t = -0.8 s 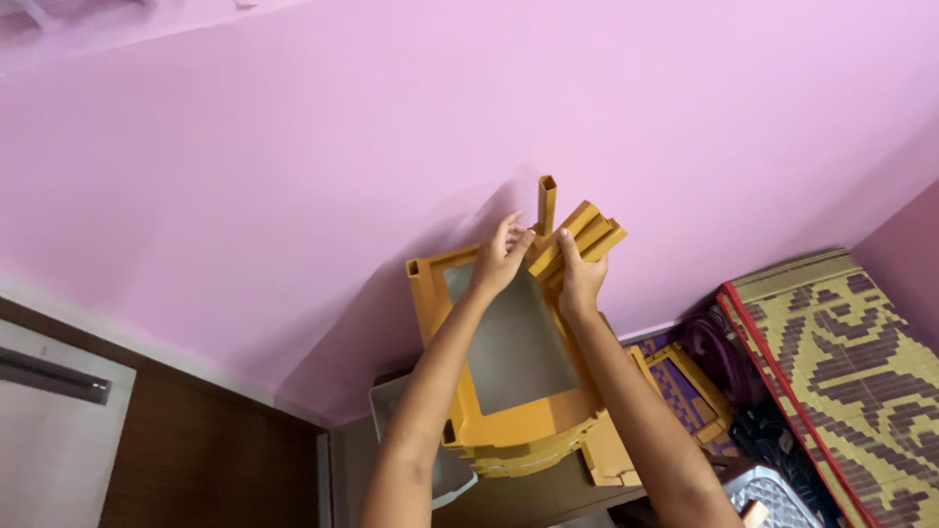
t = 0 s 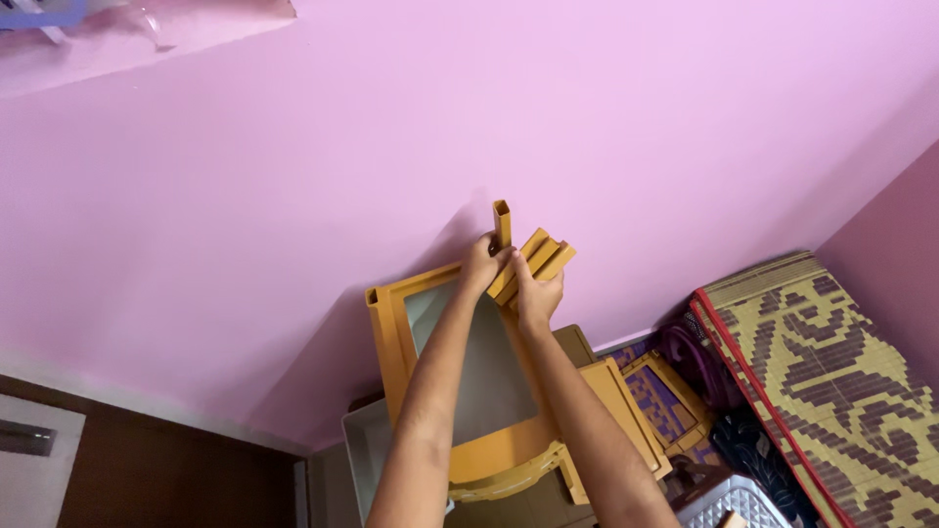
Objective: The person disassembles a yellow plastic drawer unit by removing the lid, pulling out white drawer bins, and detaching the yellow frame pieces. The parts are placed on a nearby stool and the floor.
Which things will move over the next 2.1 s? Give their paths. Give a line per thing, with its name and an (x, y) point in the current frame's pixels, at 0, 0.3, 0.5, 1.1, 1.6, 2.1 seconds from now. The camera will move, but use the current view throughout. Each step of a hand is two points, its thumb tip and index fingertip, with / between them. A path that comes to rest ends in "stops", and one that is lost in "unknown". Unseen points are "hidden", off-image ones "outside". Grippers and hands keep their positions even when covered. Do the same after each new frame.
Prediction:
bunch of yellow plastic posts: (533, 265) (531, 269) (530, 268) (538, 268) (554, 305) (602, 351)
single yellow plastic post: (502, 227) (490, 218) (494, 219) (517, 242) (538, 276) (597, 321)
left hand: (513, 248)/(500, 234) (508, 239)/(495, 226) (510, 238)/(494, 225) (516, 257)/(506, 244) (538, 293)/(523, 273) (594, 337)/(579, 315)
right hand: (518, 253)/(543, 251) (516, 255)/(545, 251) (514, 256)/(546, 248) (524, 258)/(541, 253) (545, 297)/(547, 290) (593, 341)/(593, 333)

